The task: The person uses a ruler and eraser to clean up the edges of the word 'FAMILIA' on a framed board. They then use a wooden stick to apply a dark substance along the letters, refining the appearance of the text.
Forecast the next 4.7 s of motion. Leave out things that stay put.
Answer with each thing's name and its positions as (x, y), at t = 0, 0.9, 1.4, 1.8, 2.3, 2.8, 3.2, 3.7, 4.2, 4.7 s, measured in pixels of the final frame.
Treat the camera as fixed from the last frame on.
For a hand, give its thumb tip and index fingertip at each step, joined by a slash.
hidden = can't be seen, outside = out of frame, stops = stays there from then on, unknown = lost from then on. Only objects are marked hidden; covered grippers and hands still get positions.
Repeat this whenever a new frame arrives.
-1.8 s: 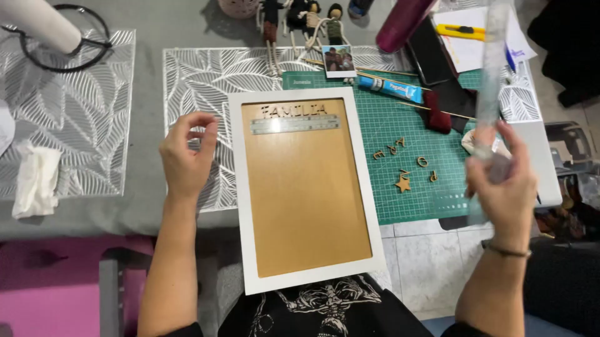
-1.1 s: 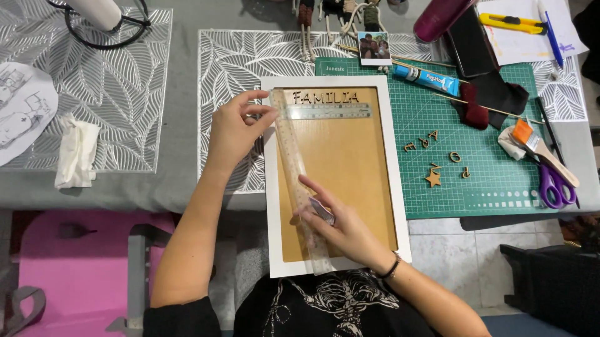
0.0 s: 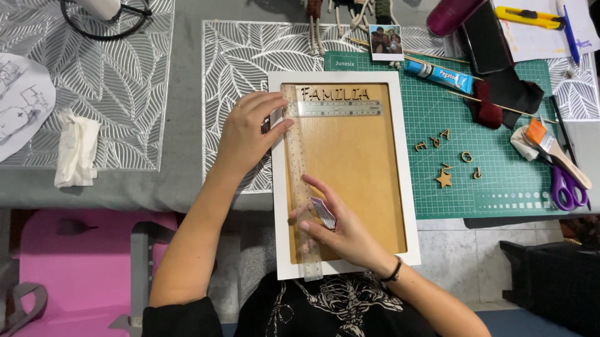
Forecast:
clear plastic ruler: (301, 183) (299, 181) (298, 181) (298, 182) (366, 191) (394, 183) (398, 180) stops
small pink glue tube: (323, 213) (320, 211) (319, 212) (319, 213) (389, 228) (417, 215) (421, 212) (420, 210) stops
left hand: (292, 121)/(287, 104) (289, 116)/(288, 104) (281, 118)/(291, 108) (278, 113)/(285, 99) (310, 119)/(307, 97) (372, 144)/(372, 117) (369, 141)/(374, 115) (370, 140)/(380, 114) (373, 139)/(383, 115) (364, 139)/(371, 115)
right hand: (297, 229)/(300, 176) (294, 228)/(297, 172) (293, 224)/(295, 168) (291, 231)/(292, 175) (374, 232)/(375, 182) (402, 220)/(401, 171) (407, 217)/(404, 166) (408, 216)/(404, 166) (403, 216)/(399, 170) (401, 217)/(398, 169)

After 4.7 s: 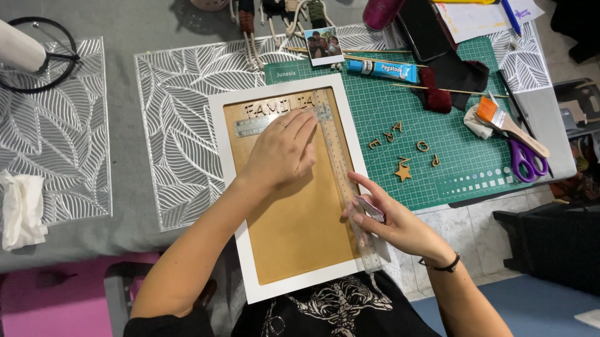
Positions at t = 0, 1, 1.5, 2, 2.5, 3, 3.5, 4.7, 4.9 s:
clear plastic ruler: (345, 182) (343, 182) (343, 182) (343, 182) (344, 182) (407, 163) (485, 59) (462, 59) (462, 59)
small pink glue tube: (370, 209) (370, 209) (370, 209) (370, 210) (371, 210) (430, 209) (524, 102) (342, 109) (343, 109)
left hand: (311, 147)/(315, 122) (308, 152)/(313, 123) (308, 155)/(313, 123) (307, 154)/(313, 124) (307, 154)/(312, 124) (304, 154)/(313, 124) (306, 153)/(313, 121) (240, 137)/(233, 121) (239, 136)/(234, 121)
right hand: (356, 220)/(347, 172) (356, 216)/(348, 169) (358, 216)/(350, 168) (357, 216)/(349, 169) (357, 218)/(349, 170) (411, 215)/(413, 167) (496, 100)/(495, 92) (323, 130)/(325, 106) (323, 128)/(326, 105)

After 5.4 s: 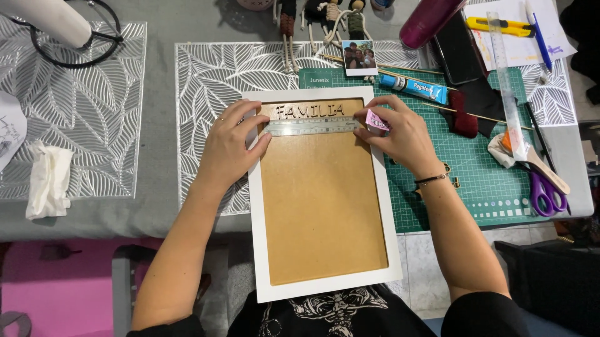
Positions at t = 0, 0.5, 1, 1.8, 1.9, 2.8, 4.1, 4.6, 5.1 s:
small pink glue tube: (377, 121) (376, 120) (376, 108) (358, 105) (359, 104) (355, 103) (337, 105) stops
left hand: (269, 134)/(268, 121) (270, 134)/(268, 121) (262, 129)/(258, 109) (249, 123)/(251, 109) (249, 123)/(250, 110) (247, 123)/(249, 110) stops
right hand: (356, 133)/(359, 116) (357, 132)/(359, 115) (356, 117)/(358, 102) (344, 115)/(348, 102) (345, 116)/(348, 102) (343, 114)/(345, 100) (335, 115)/(329, 103) stops

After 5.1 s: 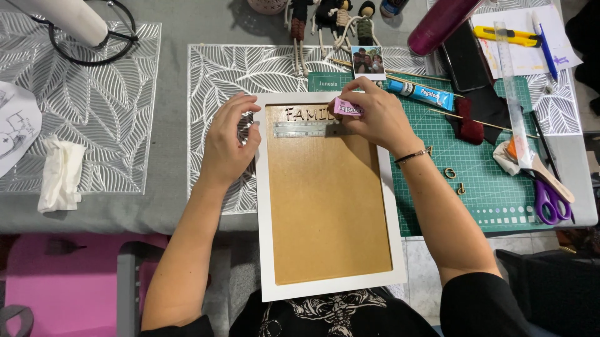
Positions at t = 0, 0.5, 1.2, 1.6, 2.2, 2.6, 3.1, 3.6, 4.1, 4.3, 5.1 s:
small pink glue tube: (347, 108) (338, 110) (326, 112) (325, 112) (326, 109) (316, 110) (342, 100) (380, 120) (380, 122) stops
left hand: (256, 124)/(259, 110) (255, 125)/(258, 111) (254, 125)/(257, 110) (254, 124)/(257, 110) (254, 125)/(257, 110) (254, 125)/(257, 110) (255, 124)/(256, 109) (283, 136)/(273, 118) (281, 135)/(275, 120) stops
right hand: (346, 119)/(338, 105) (340, 119)/(333, 107) (330, 122)/(320, 108) (330, 124)/(319, 108) (330, 122)/(320, 105) (320, 121)/(308, 105) (333, 113)/(326, 94) (362, 133)/(369, 115) stops

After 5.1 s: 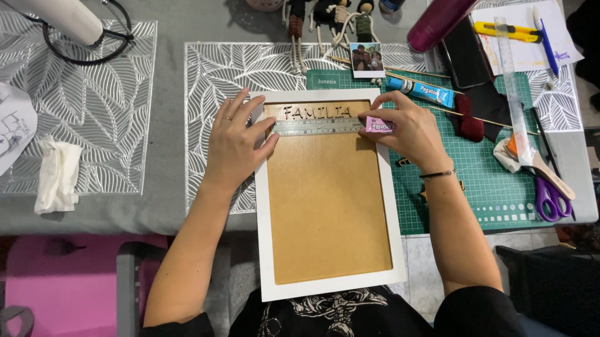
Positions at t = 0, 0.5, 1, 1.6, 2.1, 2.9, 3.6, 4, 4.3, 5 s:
short metal ruler: (319, 126) (319, 126) (318, 126) (318, 126) (319, 127) (319, 126) (318, 128) (318, 139) (321, 139) (321, 145)
small pink glue tube: (379, 125) (378, 126) (378, 126) (378, 126) (379, 125) (384, 114) (377, 122) (377, 135) (386, 129) (400, 126)
left hand: (279, 133)/(274, 122) (279, 132)/(274, 121) (278, 132)/(274, 121) (279, 133)/(274, 121) (279, 133)/(274, 121) (275, 131)/(262, 112) (281, 137)/(274, 120) (281, 140)/(274, 131) (277, 135)/(273, 126) (258, 119)/(254, 118)
right hand: (363, 135)/(363, 117) (364, 135)/(362, 117) (363, 135)/(363, 116) (362, 134)/(362, 116) (362, 134)/(363, 117) (365, 117)/(366, 104) (360, 134)/(362, 114) (359, 149)/(364, 128) (367, 138)/(368, 119) (384, 128)/(385, 117)

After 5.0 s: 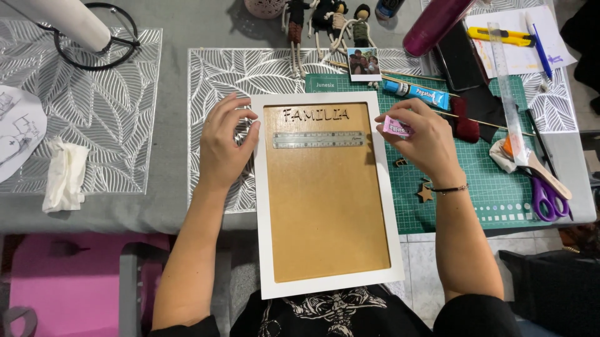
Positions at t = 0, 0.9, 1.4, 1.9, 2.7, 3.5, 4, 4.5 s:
small pink glue tube: (396, 127) (419, 245) (374, 114) (343, 112) (342, 115) (363, 103) (369, 102) (371, 112)
left hand: (257, 121)/(254, 120) outside outside (178, 188)/(181, 177) (177, 193)/(176, 181) (176, 195)/(176, 182) (181, 192)/(180, 182) (184, 186)/(183, 177)
right hand: (380, 129)/(381, 118) (396, 236)/(397, 227) (354, 128)/(356, 114) (328, 132)/(335, 113) (330, 129)/(335, 114) (344, 116)/(344, 103) (357, 111)/(352, 104) (358, 125)/(360, 112)

